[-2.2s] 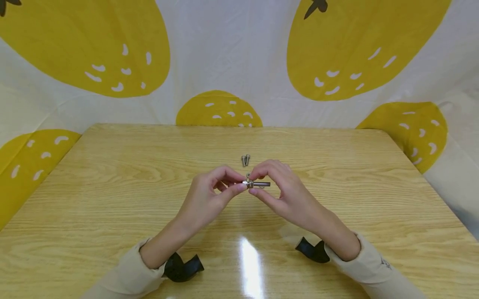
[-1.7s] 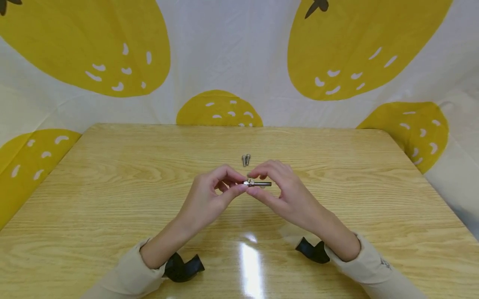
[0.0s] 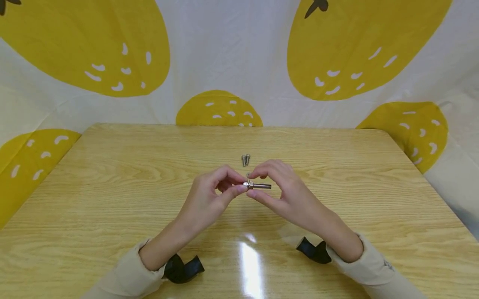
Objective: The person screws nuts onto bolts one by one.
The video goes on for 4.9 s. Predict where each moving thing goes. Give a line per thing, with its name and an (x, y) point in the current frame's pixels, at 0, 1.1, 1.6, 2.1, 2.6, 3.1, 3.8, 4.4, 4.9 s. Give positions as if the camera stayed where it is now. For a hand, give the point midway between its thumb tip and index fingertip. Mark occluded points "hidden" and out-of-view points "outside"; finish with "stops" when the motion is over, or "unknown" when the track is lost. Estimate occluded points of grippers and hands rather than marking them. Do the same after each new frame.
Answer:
long silver bolt: (257, 185) (257, 185) (256, 184) (257, 185) (257, 184) (255, 185) (256, 185) (240, 173) (213, 172)
silver hex nut: (250, 185) (250, 185) (249, 184) (249, 184) (248, 184) (249, 184) (248, 185) (234, 173) (208, 172)
left hand: (246, 188) (246, 187) (245, 186) (246, 188) (245, 186) (246, 187) (245, 187) (229, 175) (205, 172)
right hand: (248, 190) (248, 189) (248, 187) (248, 189) (248, 187) (248, 189) (247, 186) (253, 179) (263, 176)

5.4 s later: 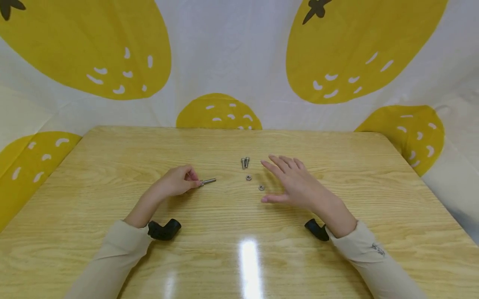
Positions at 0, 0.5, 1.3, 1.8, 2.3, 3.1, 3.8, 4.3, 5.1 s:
silver socket-head bolt: (242, 164) (242, 164) (242, 164) (244, 168) (242, 166) (234, 180) (240, 180) stops
silver hex nut: (261, 188) (261, 188) (261, 188) (261, 188) (261, 188) (261, 188) hidden hidden (252, 182)
short silver bolt: (247, 163) (247, 163) (247, 163) (253, 164) (257, 167) stops
left hand: (196, 184) (206, 166) (242, 161) (239, 166) (236, 165) (231, 181) (236, 181) stops

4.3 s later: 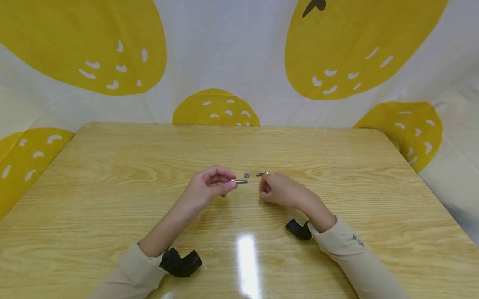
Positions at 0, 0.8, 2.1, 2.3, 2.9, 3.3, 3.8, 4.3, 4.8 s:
right hand: (261, 195) (249, 179) (254, 180) (253, 180) (251, 177) (252, 186) stops

